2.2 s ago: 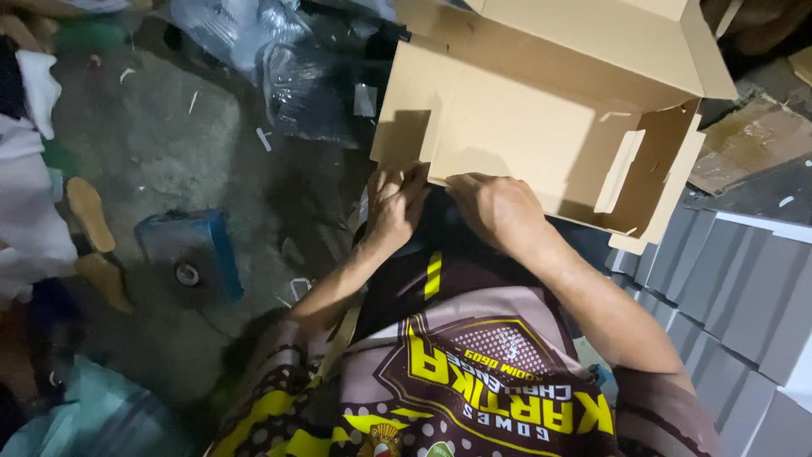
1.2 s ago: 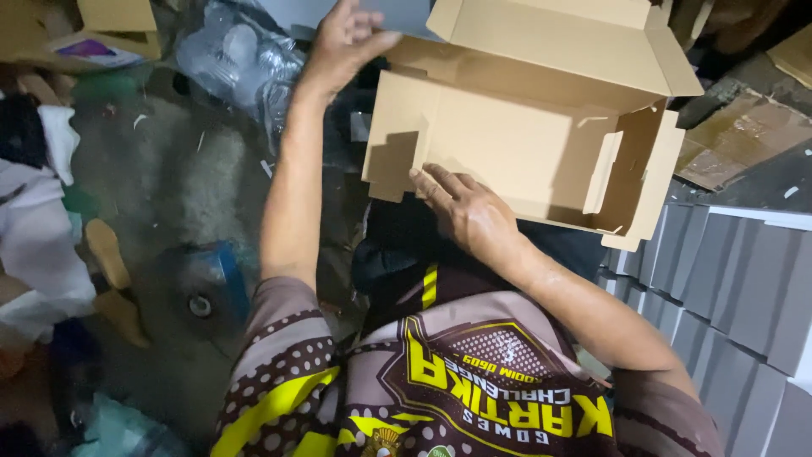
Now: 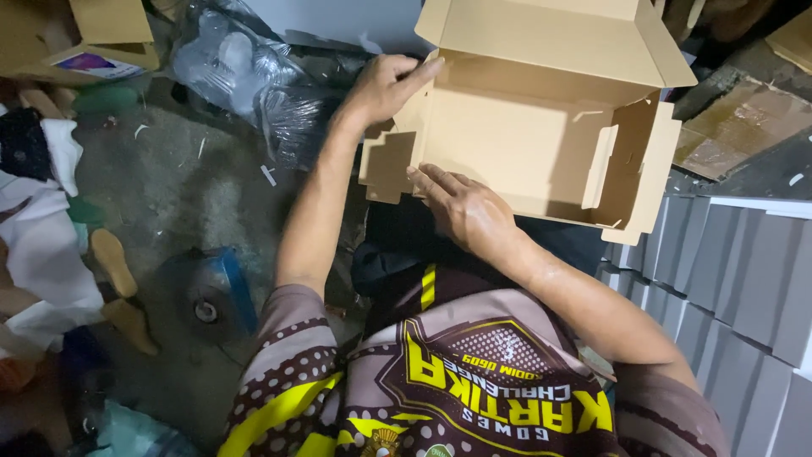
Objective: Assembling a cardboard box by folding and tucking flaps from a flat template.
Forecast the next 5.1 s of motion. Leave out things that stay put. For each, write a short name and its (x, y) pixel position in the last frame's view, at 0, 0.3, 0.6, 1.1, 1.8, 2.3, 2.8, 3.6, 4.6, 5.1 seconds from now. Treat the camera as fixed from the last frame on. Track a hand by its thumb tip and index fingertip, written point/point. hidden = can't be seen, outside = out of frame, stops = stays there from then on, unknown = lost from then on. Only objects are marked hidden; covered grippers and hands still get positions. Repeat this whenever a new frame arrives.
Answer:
brown and white cardboard box: (527, 124) (531, 124) (533, 125) (536, 126) (535, 119) (537, 112) (538, 119) (547, 127) (549, 123) (549, 118)
left hand: (439, 66)/(396, 87) (435, 56)/(429, 78) (439, 52)/(415, 86) (448, 86)/(413, 115) (429, 73)/(395, 94) (430, 47)/(397, 77) (427, 69)/(390, 86) (443, 92)/(421, 108) (435, 125)/(425, 102) (415, 84)/(431, 56)
right hand: (433, 202)/(412, 170) (429, 198)/(414, 170) (427, 196)/(413, 169) (411, 201)/(419, 153) (410, 159)/(434, 173) (409, 160)/(432, 174) (411, 159)/(433, 169) (429, 158)/(435, 169) (450, 153)/(460, 157) (708, 141)/(678, 106)

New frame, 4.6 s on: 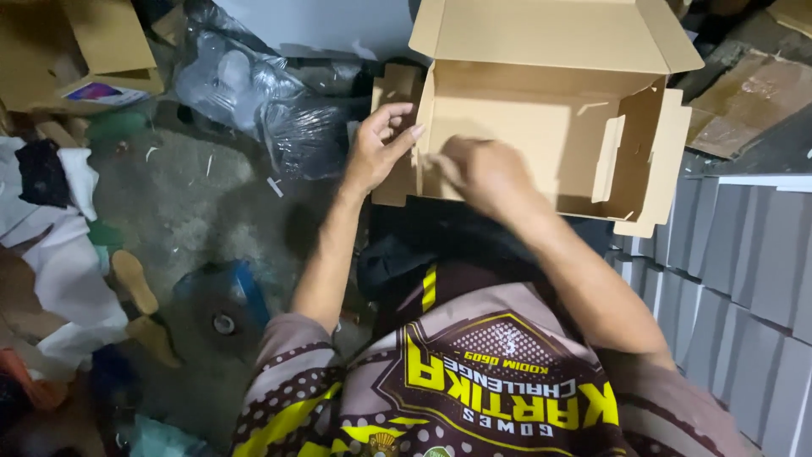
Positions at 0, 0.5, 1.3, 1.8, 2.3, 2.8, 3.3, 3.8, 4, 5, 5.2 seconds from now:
brown and white cardboard box: (535, 119) (535, 114) (536, 117) (535, 117) (531, 121) (520, 119) stops
left hand: (423, 130)/(412, 108) (398, 92)/(413, 63) (422, 78)/(421, 61) (420, 81)/(410, 64) (418, 199)/(411, 184) (407, 168)/(401, 148) (415, 180)/(407, 151) (407, 180)/(401, 152) (409, 177)/(404, 150) (406, 185)/(402, 153) (402, 178)/(399, 149)
right hand: (437, 157)/(449, 161) (701, 125)/(668, 91) (677, 102)/(647, 93) (666, 93)/(651, 90) (656, 97)/(649, 83) (642, 101)/(635, 87) (647, 97)/(636, 85) (642, 98)/(638, 84) (648, 97)/(645, 82) (655, 98)/(652, 80) (652, 98)/(645, 81)

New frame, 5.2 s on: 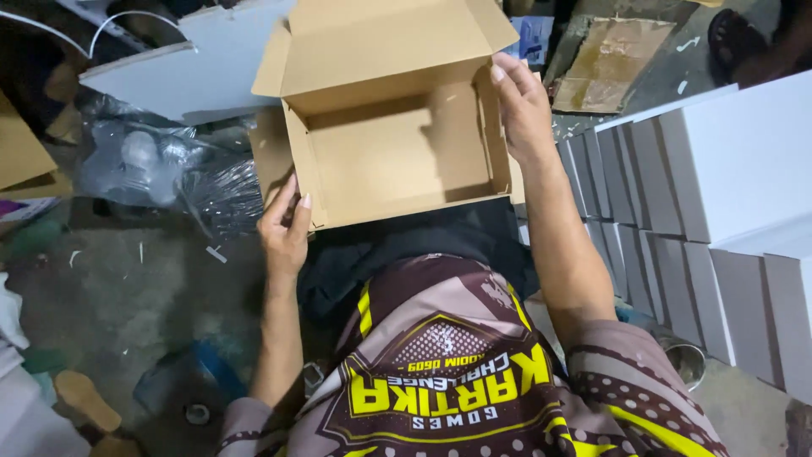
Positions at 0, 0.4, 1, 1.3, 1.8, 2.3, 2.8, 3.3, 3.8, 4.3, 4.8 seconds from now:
brown and white cardboard box: (393, 114) (397, 117) (418, 119) (460, 103) (467, 107) (409, 112) (408, 110) (411, 103) stops
left hand: (307, 196)/(297, 171) (313, 195)/(298, 166) (447, 234)/(445, 214) (515, 232)/(510, 199) (423, 148)/(399, 148) (288, 69)/(311, 106) (383, 92)/(390, 89) (388, 100)/(391, 106) (400, 103)/(404, 108) stops
right hand: (500, 67)/(493, 55) (552, 126)/(550, 122) (554, 163)/(554, 162) (603, 194)/(605, 190) (515, 226)/(524, 196) (469, 220)/(474, 208) (466, 166)/(482, 133) (456, 130)/(475, 114) (462, 143)/(500, 109) (468, 138)/(460, 125) (444, 136)/(440, 108)

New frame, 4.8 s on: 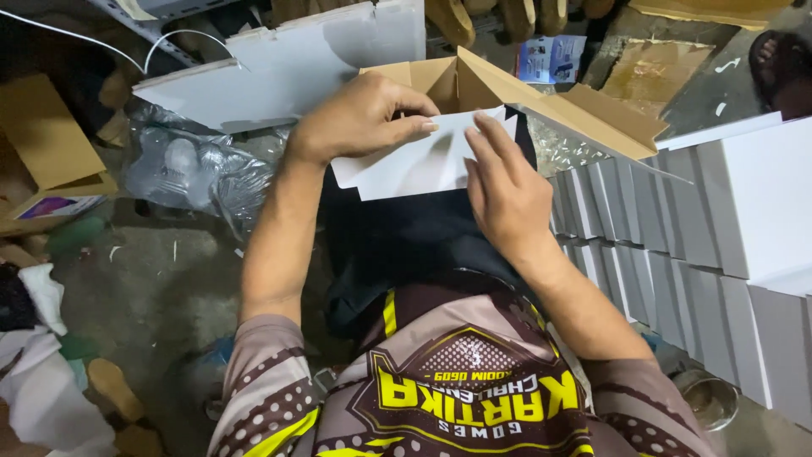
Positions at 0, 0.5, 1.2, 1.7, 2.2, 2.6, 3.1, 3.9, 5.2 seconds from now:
left hand: (433, 127)/(439, 125) (292, 125)/(302, 109) (375, 181)/(351, 161) (374, 179)/(352, 163) (368, 180)/(351, 165) (365, 201)/(352, 187) (358, 188)/(355, 184) (354, 184)/(347, 162) (354, 155)/(347, 144)
right hand: (475, 157)/(473, 131) (449, 134)/(442, 101) (449, 134)/(443, 101) (491, 169)/(514, 141) (495, 160)/(501, 139) (509, 178)/(510, 162) (513, 166)/(507, 162) (507, 165)/(516, 131) (508, 143)/(525, 134)

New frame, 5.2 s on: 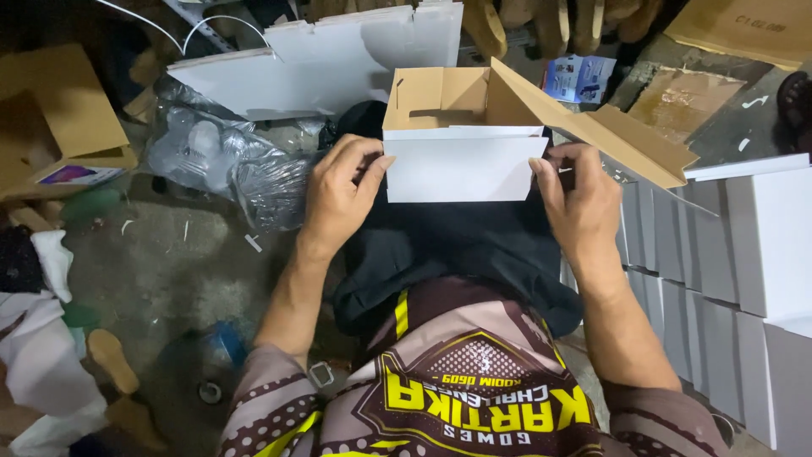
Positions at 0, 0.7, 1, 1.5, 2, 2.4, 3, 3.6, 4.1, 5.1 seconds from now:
brown and white cardboard box: (480, 129) (479, 132) (478, 133) (477, 134) (485, 132) (453, 126) (454, 153) (451, 162) (447, 162) (443, 167)
left hand: (388, 156)/(381, 145) (393, 166)/(399, 132) (394, 162)/(391, 132) (412, 170)/(399, 144) (410, 116)/(397, 89) (328, 95)/(307, 64) (352, 184)/(356, 168) (538, 266)/(542, 237) (537, 246)/(546, 248) (546, 258)/(543, 261)
right hand: (539, 159)/(556, 151) (528, 165)/(523, 119) (525, 160)/(529, 123) (514, 162)/(514, 133) (492, 167)/(475, 142) (567, 202)/(549, 216) (594, 193)/(583, 183) (547, 237)/(557, 235) (547, 237)/(554, 233) (553, 236)/(558, 244)

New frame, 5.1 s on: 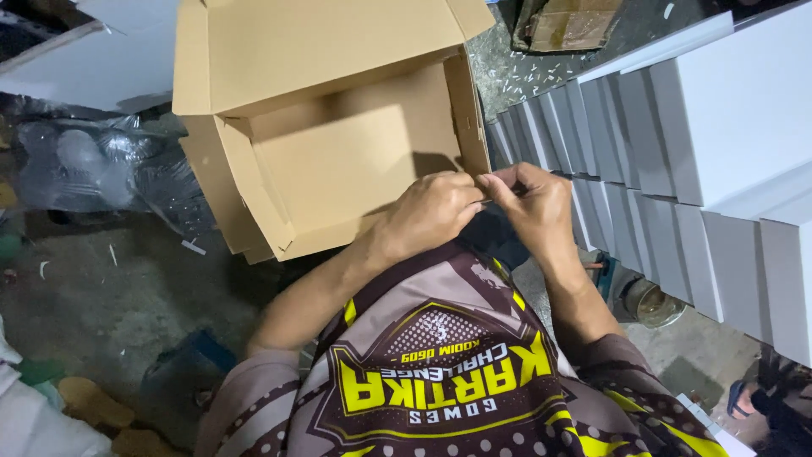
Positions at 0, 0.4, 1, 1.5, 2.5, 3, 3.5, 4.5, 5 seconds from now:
brown and white cardboard box: (345, 129) (345, 125) (347, 119) (345, 112) (343, 113) (342, 113) (346, 105) (368, 106) (368, 96)
left hand: (482, 204)/(480, 206) (483, 213)/(482, 210) (482, 211)/(482, 196) (448, 70)/(452, 34) (446, 61)/(450, 22) (448, 66)/(453, 51) (453, 97)/(464, 58) (210, 139)/(203, 117) (205, 108)/(215, 100)
right hand: (483, 178)/(491, 184) (473, 132)/(488, 112) (463, 73)/(465, 66) (463, 70)/(467, 69) (465, 74)/(466, 75) (466, 73)/(467, 74) (470, 72)/(468, 73) (365, 225)/(358, 202) (304, 252)/(307, 231)

